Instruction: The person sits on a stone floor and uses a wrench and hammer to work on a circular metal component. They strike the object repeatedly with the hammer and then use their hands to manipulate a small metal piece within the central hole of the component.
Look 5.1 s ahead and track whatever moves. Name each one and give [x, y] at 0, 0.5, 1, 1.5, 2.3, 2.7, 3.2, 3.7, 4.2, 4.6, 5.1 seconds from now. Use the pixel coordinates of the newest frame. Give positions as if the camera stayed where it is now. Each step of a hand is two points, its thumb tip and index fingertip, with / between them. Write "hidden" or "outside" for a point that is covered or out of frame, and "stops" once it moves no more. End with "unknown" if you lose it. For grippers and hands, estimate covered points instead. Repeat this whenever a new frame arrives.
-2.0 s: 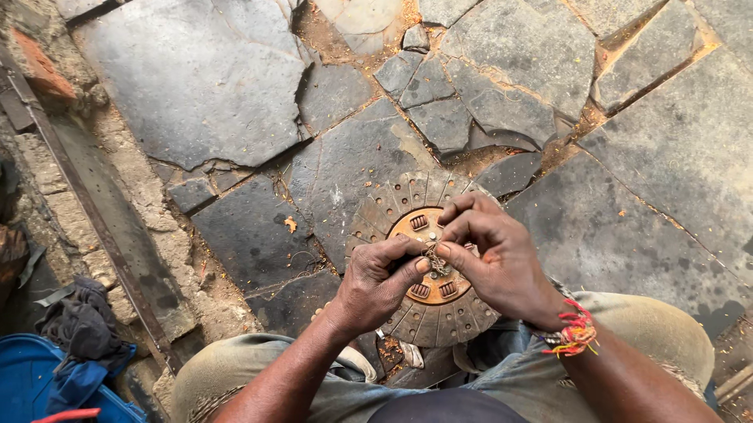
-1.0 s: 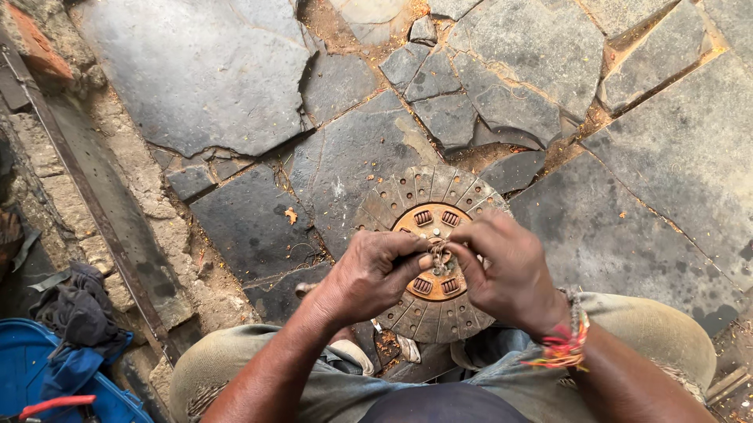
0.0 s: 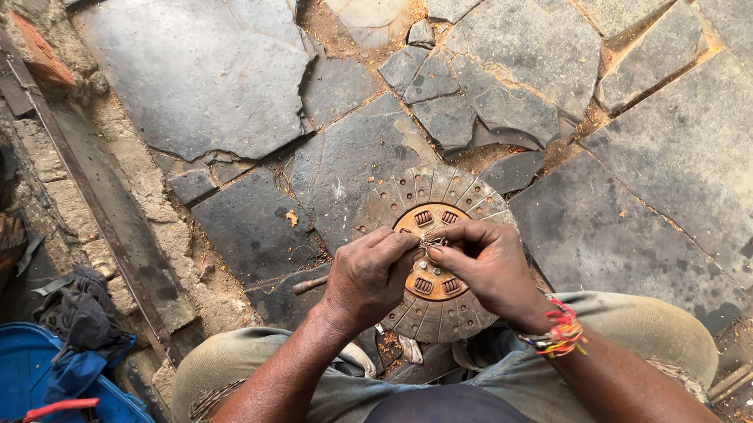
metal rod tool with a flat tip: [315, 283] [288, 278] [305, 272] [324, 266] [309, 261] [310, 260] hidden hidden hidden hidden [343, 262]
small tangled metal wire piece: [429, 243] [414, 251] [418, 248] [422, 248] [413, 249] [418, 239] [397, 235] [423, 239] [453, 243] [441, 243] [446, 244]
left hand: [413, 253]/[414, 241] [396, 253]/[399, 254] [403, 249]/[405, 244] [412, 256]/[412, 244] [400, 249]/[400, 238] [401, 246]/[410, 233] [413, 227]/[414, 217] [441, 220]/[438, 210] [438, 254]/[442, 246] [433, 250]/[432, 240] [431, 247]/[433, 238]
right hand: [436, 252]/[430, 241] [447, 248]/[442, 244] [448, 255]/[441, 243] [440, 264]/[434, 253] [449, 252]/[437, 248] [434, 243]/[429, 244] [419, 237]/[417, 239] [422, 248]/[418, 238] [476, 234]/[470, 237] [466, 254]/[457, 246] [461, 258]/[454, 250]

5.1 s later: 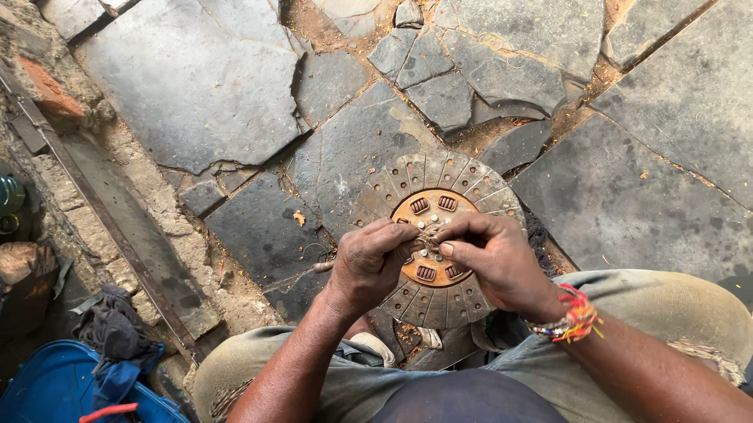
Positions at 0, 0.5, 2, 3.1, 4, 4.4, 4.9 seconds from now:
metal rod tool with a flat tip: [325, 266] [320, 262] hidden [314, 292] hidden hidden hidden
small tangled metal wire piece: [428, 239] [431, 238] [424, 242] [425, 233] [418, 243] [417, 246] [423, 255]
left hand: [413, 243]/[414, 233] [411, 246]/[418, 235] [418, 255]/[421, 251] [415, 241]/[408, 240] [408, 249]/[406, 242] [409, 256]/[410, 247] [416, 262]/[424, 257]
right hand: [445, 251]/[438, 243] [449, 243]/[448, 236] [433, 243]/[441, 225] [438, 237]/[447, 238] [442, 246]/[433, 238] [440, 256]/[434, 250] [440, 277]/[432, 258]

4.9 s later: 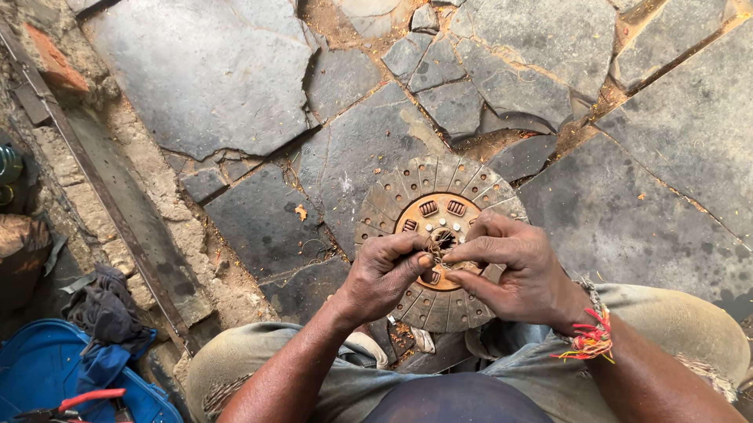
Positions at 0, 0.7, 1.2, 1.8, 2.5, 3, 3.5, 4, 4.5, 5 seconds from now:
small tangled metal wire piece: [437, 253] [440, 253] [434, 243] [436, 245] [432, 234] [434, 240] [439, 251] [441, 252] [443, 259] [439, 249]
left hand: [427, 259]/[435, 255] [432, 274]/[433, 270] [425, 253]/[424, 243] [431, 258]/[429, 248] [427, 245]/[427, 240] [426, 251]/[425, 241] [428, 257]/[433, 247] [435, 267]/[437, 256] [434, 269]/[444, 271] [430, 265]/[433, 256]
right hand: [454, 275]/[447, 255] [461, 261]/[459, 252] [477, 244]/[468, 231] [450, 253]/[451, 245] [448, 238]/[448, 228] [455, 248]/[448, 238] [460, 259]/[456, 247] [461, 254]/[457, 242] [454, 263]/[456, 249] [466, 259]/[463, 245]

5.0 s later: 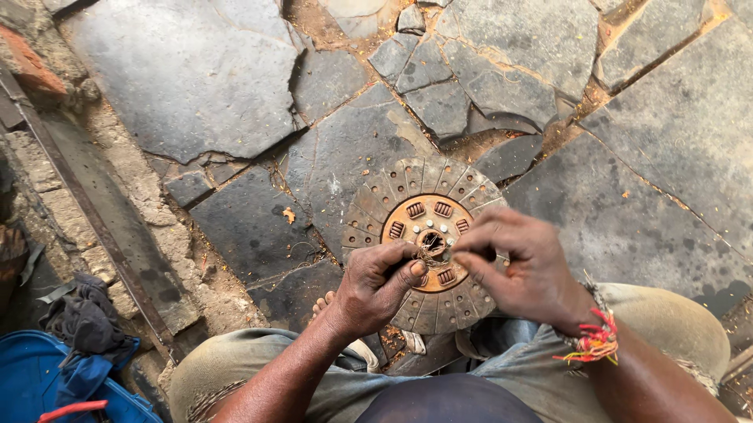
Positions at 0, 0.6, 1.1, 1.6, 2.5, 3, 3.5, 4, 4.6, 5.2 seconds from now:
metal rod tool with a flat tip: hidden hidden hidden hidden hidden hidden hidden [324, 271] [315, 262] [393, 319]
small tangled metal wire piece: [431, 250] [423, 250] [421, 237] [419, 238] [422, 237] [424, 240] [426, 240] [434, 235] [430, 230] [425, 228]
left hand: [421, 266]/[424, 257] [414, 257]/[413, 249] [420, 248]/[421, 252] [420, 251]/[426, 251] [425, 252]/[432, 245] [418, 257]/[422, 243] [424, 254]/[428, 242] [414, 248]/[424, 234] [400, 242]/[409, 232] [426, 241]/[435, 247]
right hand: [457, 260]/[454, 246] [442, 269]/[437, 256] [436, 260]/[446, 258] [442, 243]/[451, 236] [434, 245]/[442, 241] [444, 250]/[444, 228] [445, 252]/[438, 234] [448, 247]/[450, 239] [440, 242]/[433, 238] [437, 237]/[443, 231]

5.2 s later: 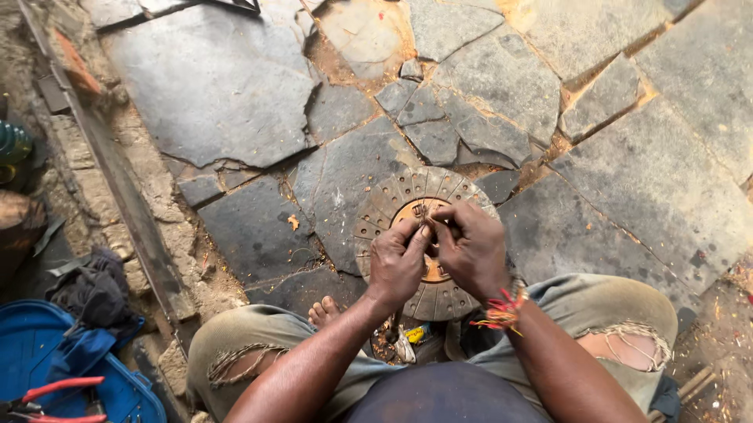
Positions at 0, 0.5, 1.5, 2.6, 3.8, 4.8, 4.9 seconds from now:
metal rod tool with a flat tip: [396, 296] [460, 343] [468, 358] [436, 342] [423, 312] [444, 370] [448, 373]
small tangled metal wire piece: [426, 216] [444, 245] [449, 284] [399, 290] [397, 283] [402, 272] [405, 276]
left hand: [426, 229]/[434, 235] [440, 253]/[449, 241] [447, 302]/[456, 276] [401, 312]/[419, 286] [381, 291]/[390, 279] [393, 289]/[387, 279] [397, 294]/[390, 281]
right hand: [437, 222]/[442, 217] [437, 272]/[443, 258] [444, 309]/[434, 301] [429, 322]/[428, 333] [424, 305]/[424, 331] [411, 291]/[410, 286] [412, 294]/[412, 286]

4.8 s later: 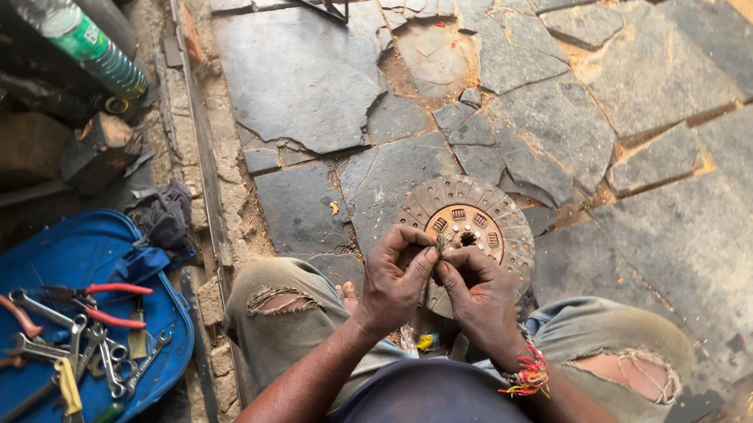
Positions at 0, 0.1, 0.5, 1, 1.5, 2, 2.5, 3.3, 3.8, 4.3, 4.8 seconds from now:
metal rod tool with a flat tip: [459, 343] [463, 343] [474, 344] [477, 342] [482, 271] [551, 230] [469, 223] [469, 236] [472, 241] [482, 241] [512, 262]
small tangled metal wire piece: [440, 244] [444, 246] [446, 261] [446, 262] [420, 204] hidden hidden hidden hidden hidden hidden
left hand: [432, 252]/[428, 244] [436, 255]/[432, 244] [435, 262]/[443, 258] [444, 272]/[451, 261] [433, 210]/[436, 203] [469, 202]/[468, 197] [428, 201]/[423, 204] [426, 202]/[426, 207] [426, 206]/[425, 211] [428, 206]/[427, 210] [426, 201]/[425, 204]
right hand: [442, 266]/[442, 263] [445, 266]/[445, 260] [456, 270]/[458, 255] [461, 267]/[454, 262] [496, 288]/[490, 281] [506, 216]/[500, 207] [469, 208]/[469, 210] [464, 225]/[465, 227] [472, 233]/[472, 229] [469, 253]/[470, 249] [476, 238]/[483, 243]

